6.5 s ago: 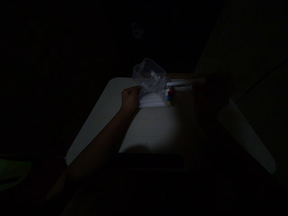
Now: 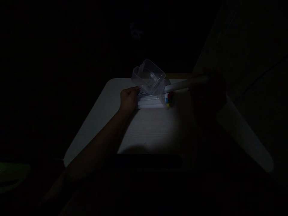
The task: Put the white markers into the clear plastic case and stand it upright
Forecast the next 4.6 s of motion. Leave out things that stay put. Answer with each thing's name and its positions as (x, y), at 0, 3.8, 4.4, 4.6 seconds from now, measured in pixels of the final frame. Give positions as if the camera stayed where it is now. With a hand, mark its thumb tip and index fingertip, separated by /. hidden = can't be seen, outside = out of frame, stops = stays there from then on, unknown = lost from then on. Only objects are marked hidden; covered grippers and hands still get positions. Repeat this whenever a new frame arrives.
right hand: (190, 85)/(199, 72) (202, 81)/(214, 65) (189, 88)/(191, 80) (188, 89)/(185, 84)

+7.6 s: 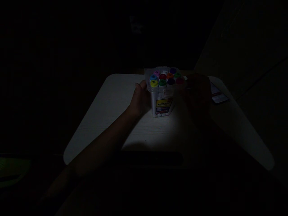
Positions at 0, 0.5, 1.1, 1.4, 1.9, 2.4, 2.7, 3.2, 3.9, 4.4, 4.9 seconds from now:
clear plastic marker case: (164, 96) (164, 96) (167, 95) (168, 96) (170, 94) (169, 93) stops
left hand: (140, 77)/(156, 73) (163, 105)/(159, 78) (170, 110)/(166, 85) (171, 111)/(168, 87) (171, 114)/(171, 91) (170, 113)/(169, 91) (171, 113)/(170, 93) (172, 113)/(169, 88) stops
right hand: (178, 91)/(185, 80) (183, 92)/(186, 73) (185, 86)/(184, 71) (184, 88)/(183, 70) (188, 83)/(181, 68) (183, 77)/(182, 64) (189, 92)/(195, 61) (168, 101)/(176, 68) (169, 94)/(171, 66) (167, 97)/(170, 64) (167, 95)/(166, 66)

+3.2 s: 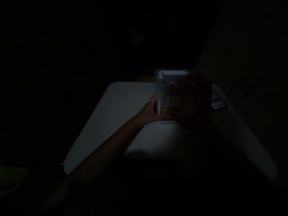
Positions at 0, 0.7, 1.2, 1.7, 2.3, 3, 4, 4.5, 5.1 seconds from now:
right hand: (167, 109)/(174, 81) (168, 103)/(169, 80) (166, 106)/(168, 79) (166, 104)/(164, 79) (168, 106)/(169, 82) (177, 96)/(172, 81) (176, 95)/(173, 83) (176, 94)/(172, 81) (177, 96)/(176, 90)

